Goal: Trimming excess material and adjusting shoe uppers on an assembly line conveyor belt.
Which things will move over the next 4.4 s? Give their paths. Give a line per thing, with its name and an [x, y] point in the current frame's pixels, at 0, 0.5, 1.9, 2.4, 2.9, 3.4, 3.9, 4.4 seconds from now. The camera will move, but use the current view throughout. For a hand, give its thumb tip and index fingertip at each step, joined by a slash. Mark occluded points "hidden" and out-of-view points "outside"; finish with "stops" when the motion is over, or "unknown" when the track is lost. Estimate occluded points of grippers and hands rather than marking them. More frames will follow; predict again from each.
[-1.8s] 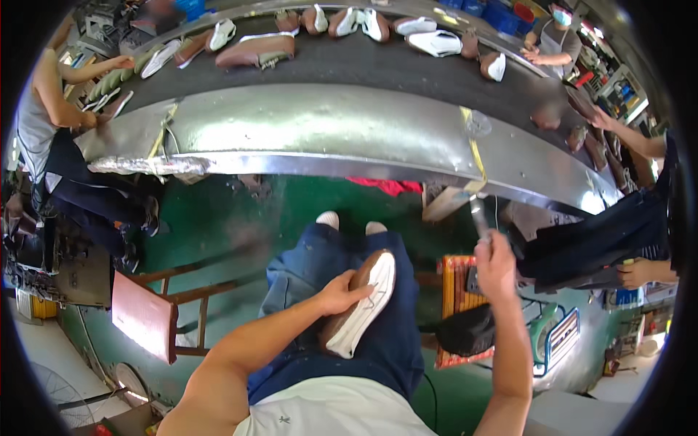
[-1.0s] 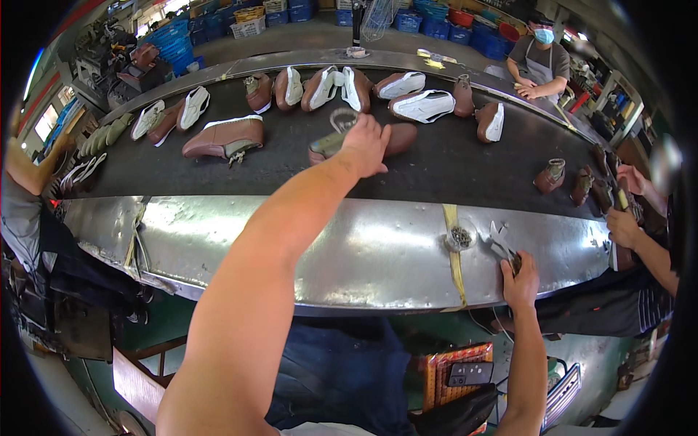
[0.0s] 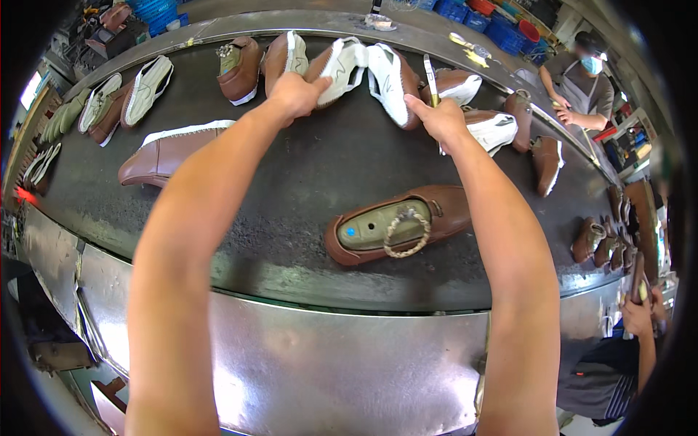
metal lasting pliers: [432, 85] [466, 146] outside outside outside outside outside outside
brown leather shoe on last: [336, 71] [134, 294] [133, 379] stops
brown leather shoe on last: [393, 85] [398, 111] outside outside outside outside outside outside
left hand: [327, 80]/[309, 93] [119, 366]/[115, 343] outside outside outside outside outside outside
right hand: [408, 100]/[424, 110] [448, 139]/[437, 146] outside outside outside outside outside outside

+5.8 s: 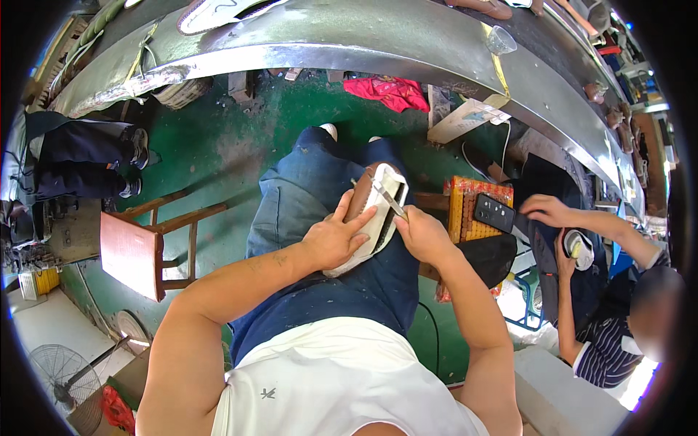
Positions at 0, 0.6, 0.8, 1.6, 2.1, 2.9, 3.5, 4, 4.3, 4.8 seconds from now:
metal lasting pliers: [392, 203] [386, 236] [398, 233] [395, 246] [383, 236] [386, 236] [391, 197] [391, 223] [371, 241] [411, 221]
left hand: [363, 238]/[372, 206] [353, 262]/[341, 206] [340, 256]/[343, 201] [356, 235]/[359, 214] [355, 208]/[363, 193] [360, 218]/[373, 190] [360, 219]/[350, 187] [352, 249]/[345, 206] [354, 252]/[346, 208] [355, 229]/[355, 198]
right hand: [398, 220]/[404, 217] [387, 257]/[391, 257] [399, 255]/[396, 256] [404, 273]/[404, 251] [388, 261]/[396, 253] [389, 246]/[378, 252] [399, 214]/[400, 227] [397, 243]/[402, 247] [380, 262]/[389, 259] [420, 230]/[402, 239]

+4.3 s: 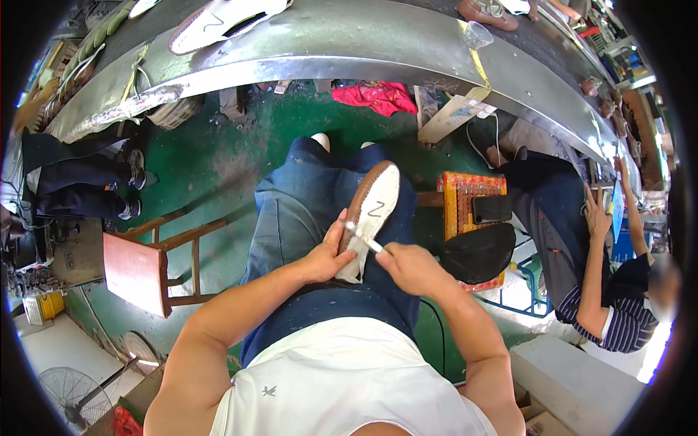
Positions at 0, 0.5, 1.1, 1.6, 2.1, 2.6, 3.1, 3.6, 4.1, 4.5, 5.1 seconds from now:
metal lasting pliers: [369, 241] [408, 219] [386, 265] [388, 264] [388, 264] [375, 256] [375, 268] [419, 256] [413, 224] [352, 225] [338, 198]
brown leather shoe on last: [229, 22] [229, 22] [229, 22] [229, 22] [229, 22] [234, 21] [323, 203] [335, 236] [325, 213] [314, 223] [309, 221]
brown leather shoe on last: [366, 220] [365, 213] [369, 91] [385, 91] outside outside stops
left hand: [352, 253]/[341, 210] [350, 229]/[348, 200] [324, 65]/[388, 77] [355, 81]/[400, 91] [211, 36]/[182, 10] [223, 37]/[207, 36] [292, 239]/[274, 185] [381, 227]/[378, 181] [327, 183]/[331, 145] [302, 194]/[301, 160] [294, 186]/[294, 162]
right hand: [377, 259]/[387, 256] [415, 226]/[399, 236] [396, 259]/[408, 237] [380, 159]/[424, 85] outside [386, 246]/[391, 228] [385, 290]/[394, 271] [421, 258]/[412, 258] [401, 254]/[396, 242] [345, 255]/[340, 249] [334, 217]/[339, 204]

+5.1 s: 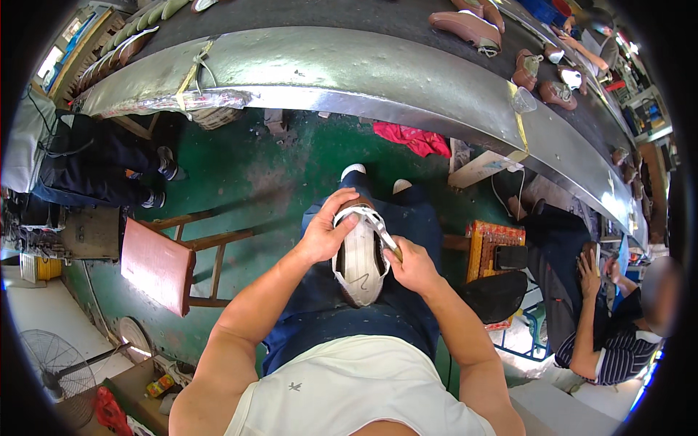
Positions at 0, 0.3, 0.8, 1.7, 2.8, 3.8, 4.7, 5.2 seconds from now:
metal lasting pliers: [385, 235] [384, 247] [432, 245] [451, 370] [418, 285] [402, 284] [419, 275] [424, 243]
brown leather shoe on last: [359, 253] [363, 252] [368, 248] [391, 312] [402, 263] stops
left hand: [355, 219]/[357, 197] [360, 220]/[359, 198] [369, 246]/[370, 215] [381, 353]/[398, 345] [382, 271]/[400, 256] [379, 251]/[385, 251] [391, 269]/[403, 247] [397, 275]/[410, 249]
right hand: [385, 253]/[390, 241] [395, 270]/[401, 263] [415, 276]/[414, 265] [404, 343]/[430, 322] [425, 309]/[427, 295] [419, 308]/[422, 298] [428, 293]/[432, 284] [431, 261]/[436, 256]

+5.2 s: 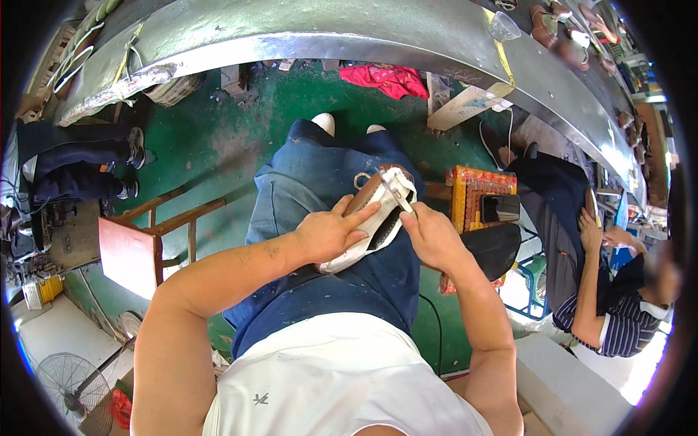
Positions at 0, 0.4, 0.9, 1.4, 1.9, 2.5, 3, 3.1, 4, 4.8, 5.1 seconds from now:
metal lasting pliers: [397, 196] [393, 209] [372, 240] [430, 242] [404, 241] [383, 226] [391, 225] [390, 221] [390, 235] [410, 230] [387, 253]
brown leather shoe on last: [369, 219] [372, 218] [371, 216] [380, 209] [357, 217] stops
left hand: [363, 236]/[377, 205] [353, 243]/[353, 205] [346, 256]/[341, 205] [388, 240]/[398, 143] [350, 177]/[362, 183] [348, 186]/[356, 187] [352, 192]/[358, 189] [353, 195]/[357, 188] [376, 200]/[367, 181] [383, 201]/[371, 188] [387, 204]/[373, 188]
right hand: [402, 219]/[409, 212] [398, 232]/[404, 228] [380, 257]/[387, 255] [432, 251]/[417, 253] [408, 270]/[406, 253] [392, 245]/[393, 236] [401, 248]/[405, 239] [401, 249]/[410, 243] [388, 251]/[378, 253] [412, 239]/[412, 254] [399, 274]/[404, 265]

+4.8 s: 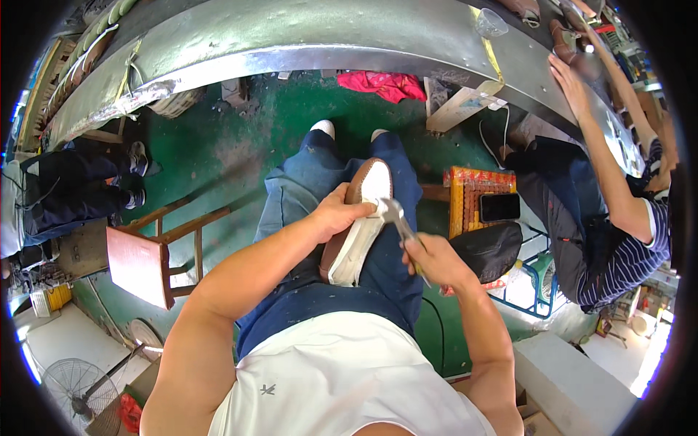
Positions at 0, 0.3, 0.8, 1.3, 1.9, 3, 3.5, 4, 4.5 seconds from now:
metal lasting pliers: [404, 231] [382, 255] [378, 276] [392, 269] [377, 227] [548, 75] outside outside outside
brown leather shoe on last: [357, 222] [358, 223] [361, 224] [366, 224] [364, 226] outside outside outside outside
left hand: [376, 204]/[366, 192] [379, 207]/[367, 192] [370, 230]/[355, 189] [353, 259]/[337, 212] [353, 272]/[336, 213] outside outside outside outside
right hand: [405, 240]/[407, 255] [393, 275]/[399, 266] [390, 293]/[402, 286] [404, 283]/[409, 297] [384, 250]/[393, 252] [549, 87]/[560, 91] outside outside outside

